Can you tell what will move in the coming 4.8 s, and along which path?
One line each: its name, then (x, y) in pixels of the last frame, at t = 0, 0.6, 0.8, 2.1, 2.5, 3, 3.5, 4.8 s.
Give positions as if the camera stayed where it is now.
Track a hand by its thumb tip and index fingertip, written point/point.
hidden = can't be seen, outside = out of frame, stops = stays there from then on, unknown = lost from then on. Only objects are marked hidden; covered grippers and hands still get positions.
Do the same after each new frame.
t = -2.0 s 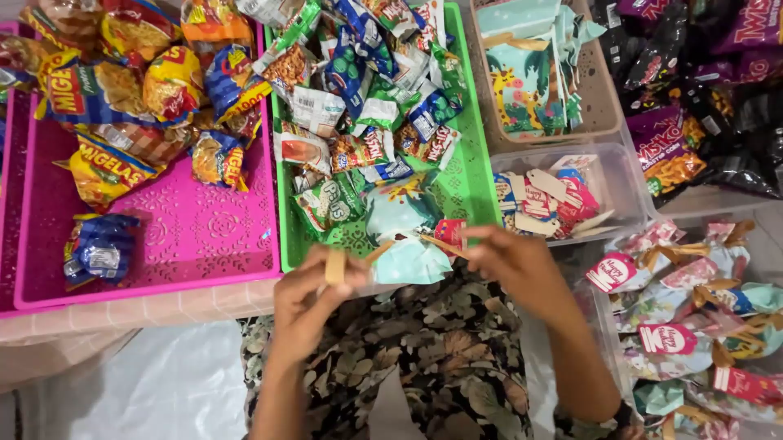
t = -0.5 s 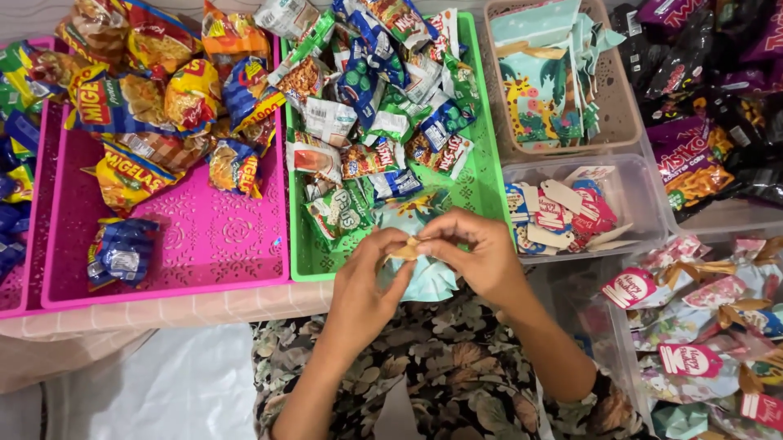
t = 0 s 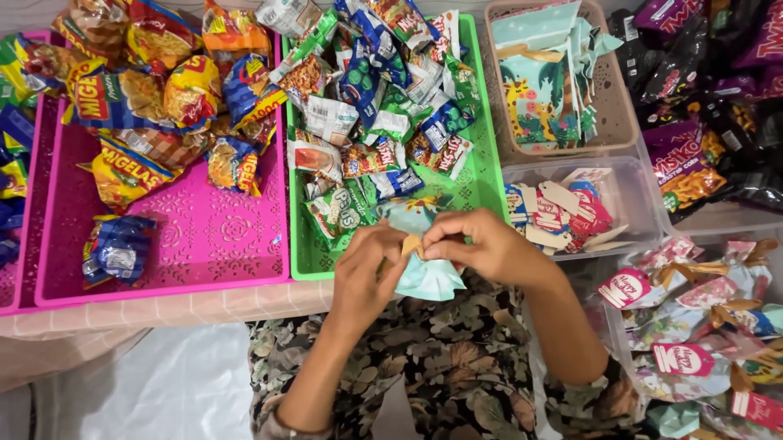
mint gift bag with gold ribbon and red tag: (418, 244) (419, 243) (417, 241) (411, 240) (410, 240) (405, 232) (421, 240) outside
left hand: (409, 243)/(397, 260) (419, 252)/(413, 253) (400, 250)/(398, 254) (365, 248)/(368, 250) (355, 239)/(365, 219) (349, 234)/(358, 206) (347, 257)/(346, 239) (355, 206)/(358, 195)
right hand: (428, 252)/(424, 259) (427, 250)/(423, 250) (434, 236)/(435, 220) (451, 231)/(454, 221) (479, 219)/(413, 169) (452, 247)/(412, 191) (485, 226)/(483, 214) outside

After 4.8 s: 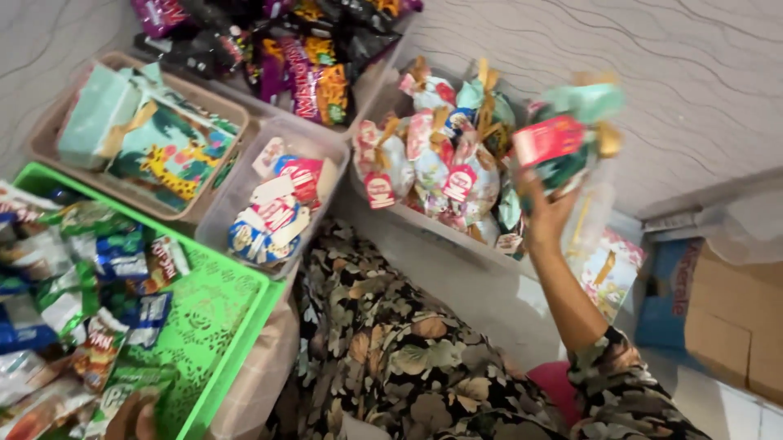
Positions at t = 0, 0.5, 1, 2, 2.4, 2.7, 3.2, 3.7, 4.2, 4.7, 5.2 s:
mint gift bag with gold ribbon and red tag: (565, 141) (602, 146) (587, 145) hidden hidden hidden hidden hidden hidden hidden hidden
mint giraffe-print drawstring gift bag: (144, 141) (144, 141) (144, 141) (144, 141) (176, 166) (178, 170) (156, 153) (53, 136) (230, 322) (212, 337) (211, 336)
right hand: (530, 181)/(568, 164) (574, 184)/(629, 157) (557, 184)/(601, 160) (96, 124)/(55, 110) (51, 98)/(24, 99) (42, 102)/(34, 102) (7, 104)/outside (45, 167)/(59, 142) (209, 369)/(208, 360) (217, 414)/(214, 411) (238, 418)/(224, 413)

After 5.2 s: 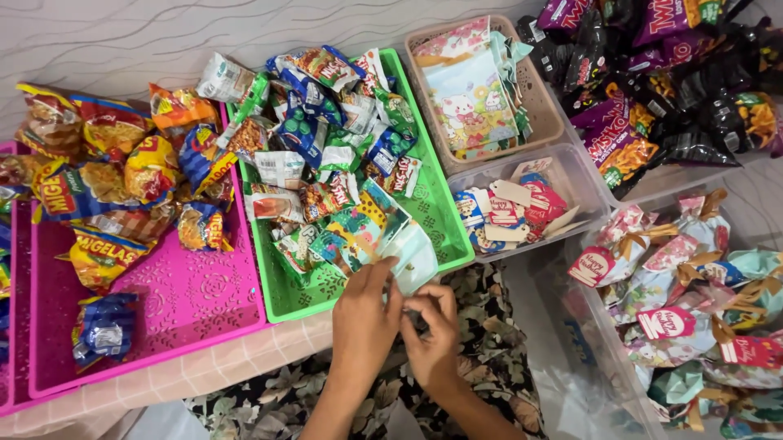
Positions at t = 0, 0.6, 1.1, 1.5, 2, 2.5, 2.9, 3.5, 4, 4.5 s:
mint giraffe-print drawstring gift bag: (379, 238) (383, 233) (419, 231) (446, 229) (586, 199) (566, 201) (527, 210) (379, 216) (390, 227) (391, 240)
purple and black Twisko snack packet: (615, 143) (615, 143) (615, 143) (615, 143) (615, 143) (620, 141) (663, 139) (518, 243) (414, 310) (442, 326)
left hand: (393, 292)/(394, 260) (384, 291)/(396, 275) (389, 291)/(403, 259) (433, 259)/(446, 244) (557, 228)/(583, 200) (540, 217)/(563, 186) (486, 229)/(508, 204) (344, 288)/(354, 254) (359, 304)/(367, 257) (353, 313)/(384, 238)
right hand: (401, 317)/(401, 305) (415, 305)/(399, 278) (459, 270)/(464, 242) (508, 261)/(495, 238) (698, 154)/(733, 133) (635, 171)/(679, 159) (686, 156)/(761, 127) (522, 271)/(555, 219) (414, 342)/(430, 310) (449, 353)/(458, 317)

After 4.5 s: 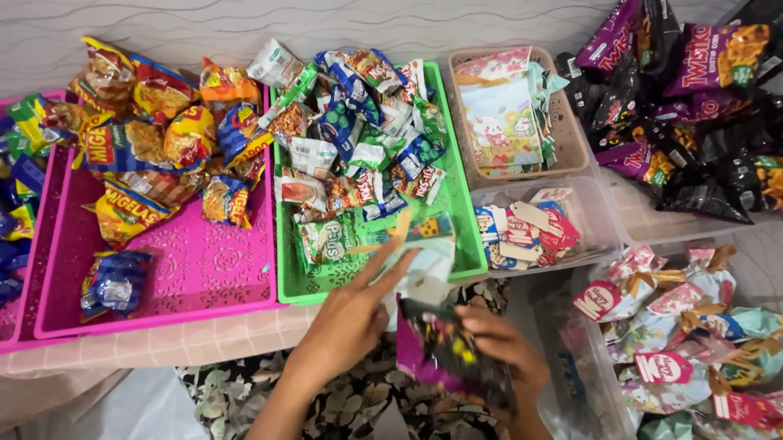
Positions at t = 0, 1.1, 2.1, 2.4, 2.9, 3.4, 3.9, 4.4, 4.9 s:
mint giraffe-print drawstring gift bag: (416, 254) (372, 265) (377, 254) (388, 254) (395, 266) (404, 267) (406, 280) (261, 272) (333, 261)
purple and black Twisko snack packet: (450, 348) (414, 308) hidden hidden hidden hidden hidden hidden hidden
green Pilus snack packet: (325, 242) (325, 242) (325, 242) (325, 242) (325, 242) (325, 242) (325, 242) (391, 222) (467, 198)
left hand: (368, 320)/(413, 252) (369, 304)/(400, 253) (400, 321)/(433, 279) (390, 325)/(426, 279) (392, 318)/(407, 292) (395, 333)/(394, 337) (358, 330)/(363, 319) (247, 332)/(229, 297) (318, 296)/(321, 268)
right hand: (460, 378)/(474, 343) (412, 323)/(397, 303) (420, 307)/(420, 306) (413, 299)/(412, 295) (420, 334)/(407, 312) (410, 377)/(396, 351) (402, 378)/(376, 363) (332, 248)/(310, 215) (445, 209)/(457, 192)

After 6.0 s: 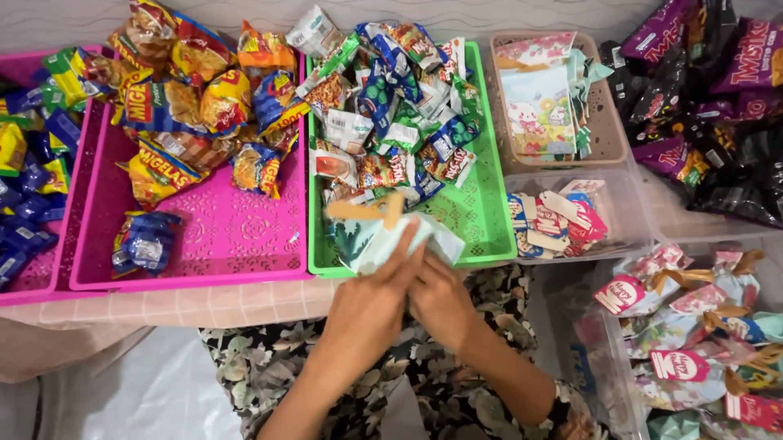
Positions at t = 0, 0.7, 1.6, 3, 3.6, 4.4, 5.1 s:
mint giraffe-print drawstring gift bag: (389, 240) (390, 237) (181, 242) (244, 210) (200, 226) (131, 272) (124, 226)
blue, yellow and red Migelas noodle packet: (256, 170) (256, 170) (256, 170) (246, 252) (197, 263) (144, 275) (268, 215)
left hand: (391, 294)/(419, 239) (404, 314)/(430, 249) (190, 307)/(144, 241) (252, 269)/(240, 225) (243, 287)/(235, 222) outside (45, 245)/outside
right hand: (406, 284)/(400, 268) (412, 292)/(406, 259) (321, 192)/(296, 182) (274, 253)/(233, 244) (249, 264)/(239, 265) (164, 252)/(139, 228) (121, 183)/(104, 154)

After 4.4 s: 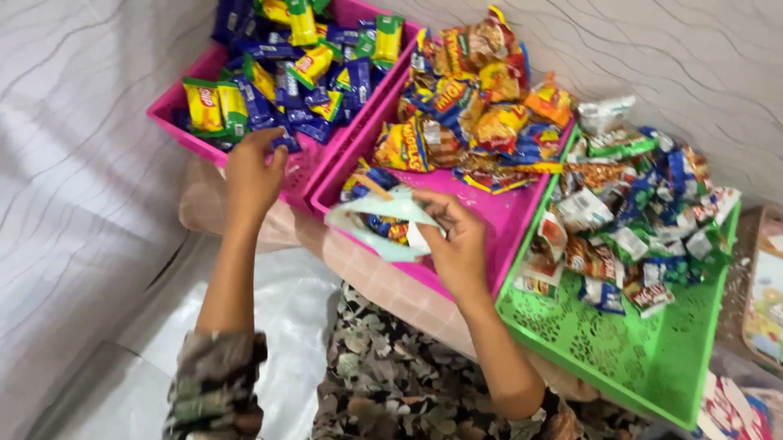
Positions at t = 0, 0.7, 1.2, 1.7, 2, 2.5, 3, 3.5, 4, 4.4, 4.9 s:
mint giraffe-print drawstring gift bag: (385, 220) (424, 191) (677, 283) (669, 379) (717, 413) (681, 376) (650, 382) (626, 355) (636, 368) (635, 365) (645, 372)
blue, yellow and red Migelas noodle packet: (389, 227) (530, 255) (663, 281) (689, 366) (706, 423) hidden hidden hidden hidden hidden hidden
dark blue wafer packet: (284, 141) (274, 110) (350, 154) outside outside (745, 432) hidden hidden hidden hidden hidden
left hand: (285, 153)/(287, 137) (310, 148)/(284, 112) (336, 200)/(319, 155) outside/(649, 397) outside (617, 372)/(656, 350) (615, 403)/(656, 377) (607, 403)/(621, 398) (586, 404)/(606, 405) (579, 402)/(593, 407) (643, 393)/(643, 372)
right hand: (416, 221)/(416, 193) (451, 161)/(455, 134) (734, 306)/(770, 273) outside/(741, 425) outside (697, 396)/(681, 393) (623, 431)/(628, 389) (591, 382)/(586, 365) outside/(602, 411) (623, 394)/(630, 365) (628, 388)/(627, 384)

